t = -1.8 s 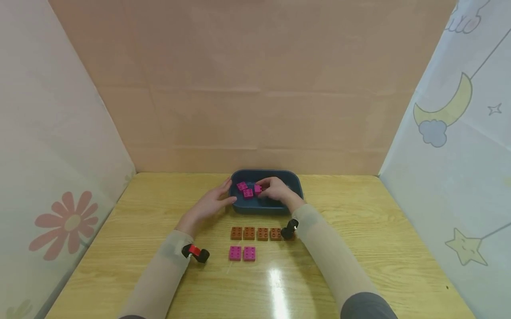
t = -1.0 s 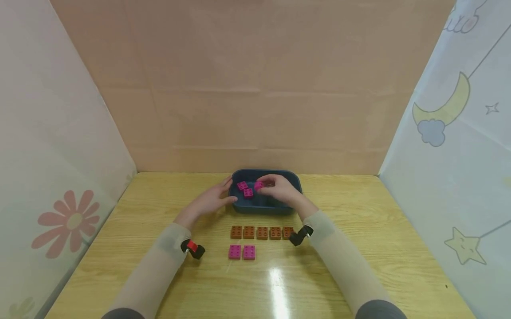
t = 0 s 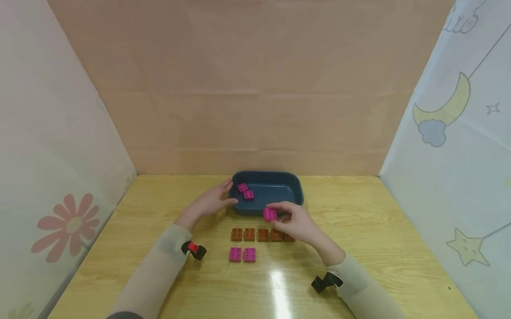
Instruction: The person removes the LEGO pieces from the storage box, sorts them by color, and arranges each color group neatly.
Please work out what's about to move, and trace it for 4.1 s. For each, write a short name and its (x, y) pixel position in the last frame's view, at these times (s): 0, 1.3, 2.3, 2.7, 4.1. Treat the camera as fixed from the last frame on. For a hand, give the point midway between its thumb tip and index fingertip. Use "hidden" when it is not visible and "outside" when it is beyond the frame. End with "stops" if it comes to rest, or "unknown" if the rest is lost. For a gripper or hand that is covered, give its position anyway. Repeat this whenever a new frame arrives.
pink LEGO brick: (270, 214) (265, 248) (265, 254) stops
right hand: (273, 218) (269, 254) (267, 260) (268, 258) (267, 231)

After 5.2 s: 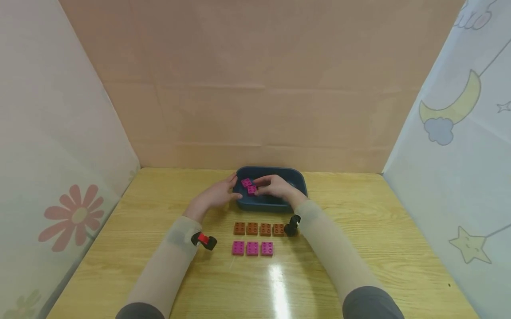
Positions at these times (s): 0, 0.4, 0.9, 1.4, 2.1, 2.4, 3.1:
right hand: (257, 189) (257, 191) (257, 191) (257, 191) (257, 191) (257, 192) (267, 193)

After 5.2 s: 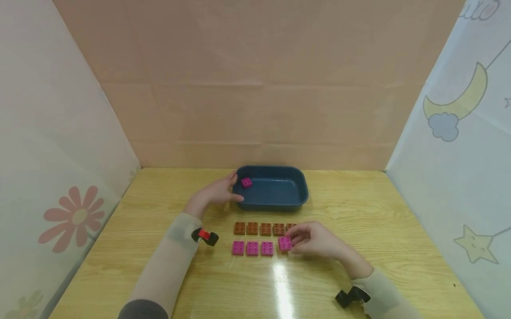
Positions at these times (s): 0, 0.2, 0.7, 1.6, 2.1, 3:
right hand: (293, 248) (292, 249) (291, 254) (289, 254) (289, 253) (267, 193)

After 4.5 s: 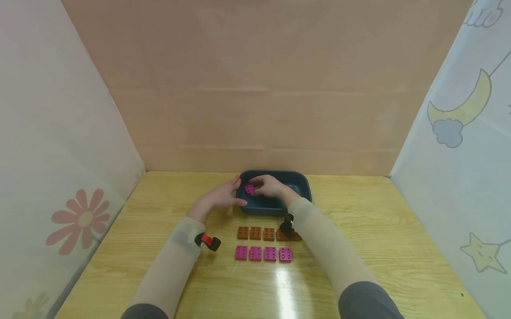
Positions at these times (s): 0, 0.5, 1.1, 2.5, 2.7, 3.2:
pink LEGO brick: (250, 189) (250, 189) (250, 189) (254, 192) (255, 192) (263, 193)
right hand: (253, 189) (254, 190) (254, 190) (258, 193) (260, 193) (267, 196)

